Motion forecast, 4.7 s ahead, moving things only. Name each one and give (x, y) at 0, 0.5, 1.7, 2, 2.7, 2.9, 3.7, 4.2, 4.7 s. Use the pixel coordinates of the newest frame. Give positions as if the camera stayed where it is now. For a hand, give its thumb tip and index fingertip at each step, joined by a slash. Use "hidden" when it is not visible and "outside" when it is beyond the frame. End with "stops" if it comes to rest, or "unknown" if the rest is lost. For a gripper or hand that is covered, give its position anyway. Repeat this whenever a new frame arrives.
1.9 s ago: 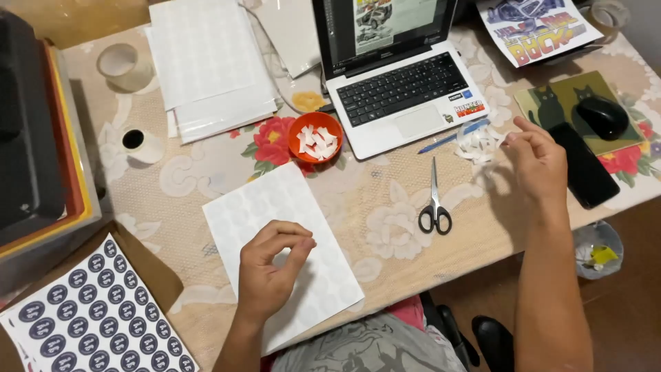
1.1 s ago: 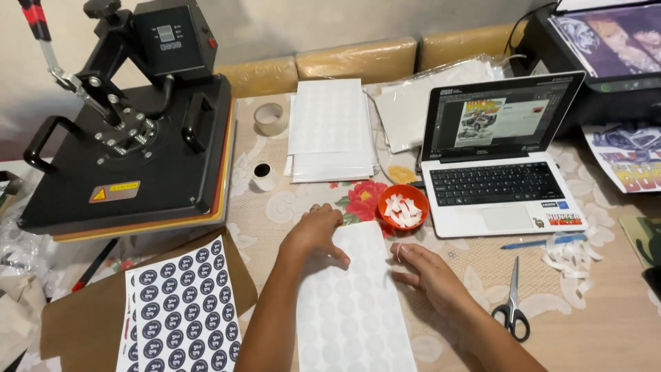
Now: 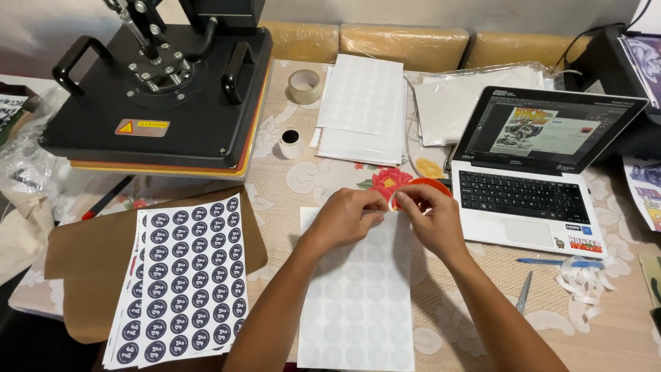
white sheet with faint circles: (356, 285) (355, 287) (357, 288) (358, 288) (360, 290) (361, 290) (360, 292) (361, 291) (347, 274)
small white tape strip: (393, 203) (394, 204) (395, 209) (396, 210) (399, 213) (396, 219) hidden hidden hidden
left hand: (382, 219)/(384, 213) (385, 224)/(386, 219) (386, 221)/(388, 217) (388, 222)/(389, 217) (388, 223)/(391, 218) (388, 225)/(389, 215) (389, 227)/(386, 217) (390, 223)/(387, 210) (359, 204)/(353, 191)
right hand: (396, 195)/(396, 191) (398, 196)/(397, 191) (400, 208)/(398, 207) (402, 211)/(399, 210) (396, 209)/(391, 204) (397, 217)/(391, 202) (399, 232)/(389, 203) (403, 225)/(391, 203) (401, 252)/(397, 218)

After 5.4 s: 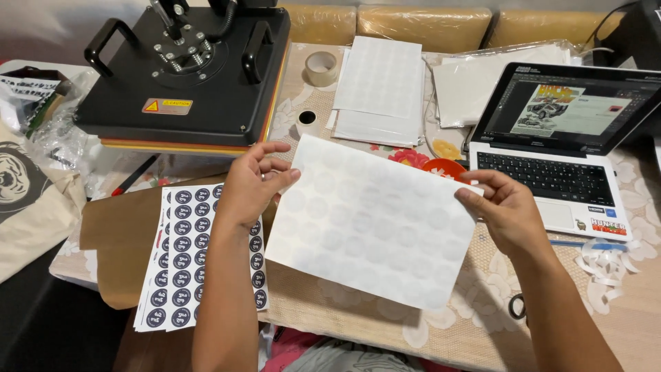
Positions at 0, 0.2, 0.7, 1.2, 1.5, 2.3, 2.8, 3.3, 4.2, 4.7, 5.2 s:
white sheet with faint circles: (372, 222) (375, 229) (380, 213) (373, 201) (383, 245) (386, 273) (391, 272) stops
small white tape strip: hidden hidden hidden hidden hidden hidden (434, 181) (428, 210) (433, 214) stops
left hand: (298, 172)/(290, 150) (299, 180)/(291, 161) (306, 173)/(305, 160) (294, 160)/(294, 151) (316, 205)/(314, 200) (332, 229)/(320, 215) (404, 224)/(404, 213) (429, 225)/(426, 213) (433, 224)/(431, 220) (432, 225)/(430, 223) (427, 221)/(426, 224)
right hand: (460, 193)/(460, 179) (455, 196)/(454, 177) (449, 187)/(448, 175) (449, 212)/(448, 188) (450, 257)/(452, 238) (432, 186)/(432, 173) (441, 175)/(446, 181) (432, 210)/(427, 217) (443, 210)/(438, 215) (443, 211)/(437, 216) (438, 217)/(433, 219)

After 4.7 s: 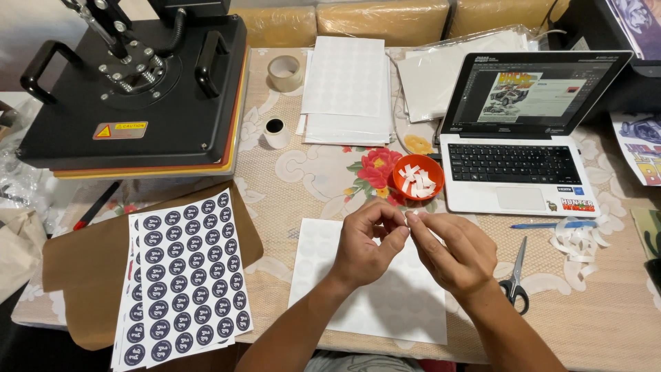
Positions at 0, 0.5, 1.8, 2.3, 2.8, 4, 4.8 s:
white sheet with faint circles: (369, 283) (369, 283) (369, 283) (369, 280) (372, 279) (366, 266) (367, 262)
small white tape strip: (407, 218) (403, 221) (435, 282) (460, 261) (478, 246) (402, 206) (400, 208)
left hand: (407, 228)/(406, 226) (402, 224)/(402, 227) (404, 236)/(403, 236) (338, 253)/(336, 223) (348, 268)/(346, 226) (381, 225)/(382, 219) (386, 217)/(387, 211)
right hand: (414, 216)/(409, 221) (411, 221)/(406, 224) (445, 264)/(418, 249) (599, 237)/(598, 234) (484, 243)/(453, 239) (407, 199)/(404, 194) (410, 203)/(404, 198)

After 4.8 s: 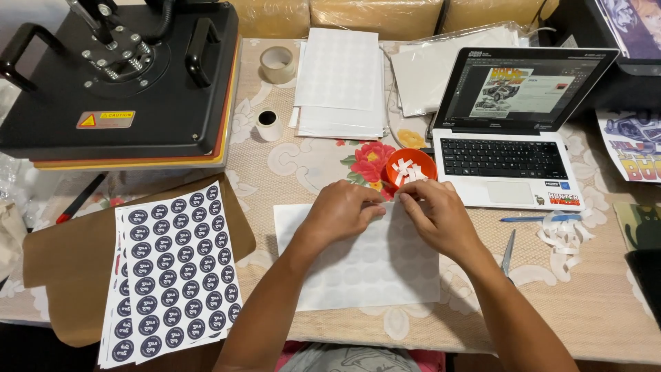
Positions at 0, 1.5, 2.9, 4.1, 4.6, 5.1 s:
white sheet with faint circles: (360, 254) (369, 257) (368, 254) (367, 196) (358, 264) (364, 275)
left hand: (379, 210)/(381, 204) (392, 214)/(387, 216) (390, 212)/(389, 214) (300, 209)/(301, 186) (318, 235)/(325, 219) (335, 238)/(344, 218)
right hand: (404, 196)/(397, 192) (404, 212)/(392, 195) (406, 220)/(399, 199) (445, 203)/(449, 195) (428, 281)/(446, 295) (427, 183)/(426, 175)

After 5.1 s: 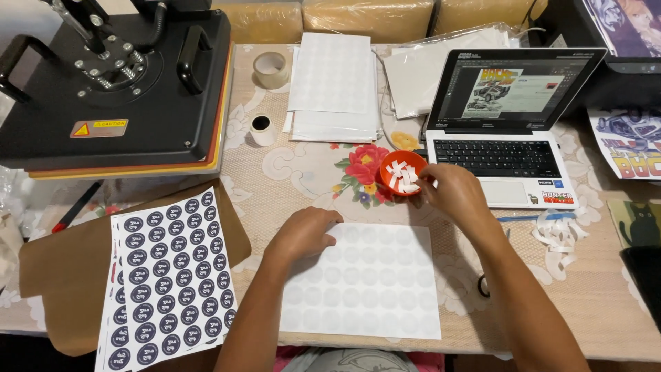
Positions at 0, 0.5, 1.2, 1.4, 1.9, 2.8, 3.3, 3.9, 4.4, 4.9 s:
small white tape strip: hidden (402, 170) (393, 190) (390, 205) (387, 215) (385, 216) (437, 217) (452, 263) (585, 227) (434, 246)
left hand: (331, 242)/(339, 222) (334, 248)/(335, 226) (384, 205)/(381, 196) (383, 205)/(387, 206) (380, 218)/(388, 215) (382, 222)/(388, 224) (374, 216)/(376, 221) (395, 225)/(397, 228) (341, 227)/(334, 212) (332, 256)/(325, 222)
right hand: (422, 185)/(421, 177) (407, 179)/(409, 165) (398, 196)/(391, 180) (393, 211)/(383, 199) (397, 222)/(390, 209) (386, 228)/(384, 217) (452, 202)/(441, 206) (457, 243)/(428, 231) (607, 225)/(594, 225) (448, 237)/(434, 237)

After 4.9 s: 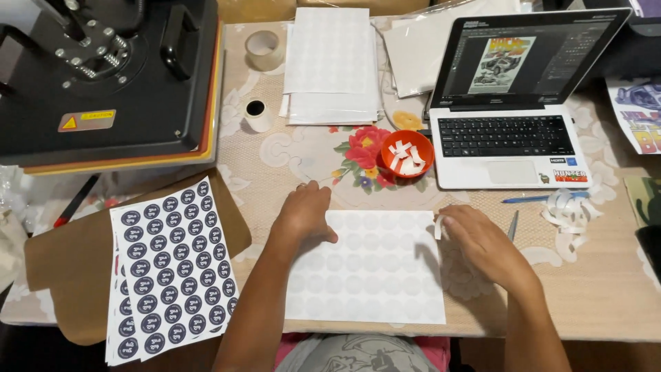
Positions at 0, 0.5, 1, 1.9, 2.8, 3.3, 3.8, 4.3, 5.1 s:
white sheet with faint circles: (362, 266) (364, 265) (369, 265) (383, 258) (381, 251) (380, 250) (381, 250) (382, 250) (385, 253)
small white tape strip: (438, 228) (468, 208) (462, 215) (364, 193) (360, 196) (359, 195) (361, 196) (366, 203) (363, 208)
left hand: (334, 241)/(325, 206) (337, 245)/(330, 206) (338, 241)/(335, 210) (351, 213)/(352, 208) (353, 208)/(353, 204) (355, 207)/(356, 207) (356, 209)/(357, 212) (351, 217)/(361, 217) (357, 221)/(357, 224)
right hand: (452, 219)/(438, 219) (477, 201)/(441, 203) (474, 206)/(433, 208) (366, 187)/(362, 184) (365, 191)/(360, 191) (364, 188)/(361, 187) (368, 189)/(364, 187) (370, 194)/(365, 194) (364, 198)/(358, 193)

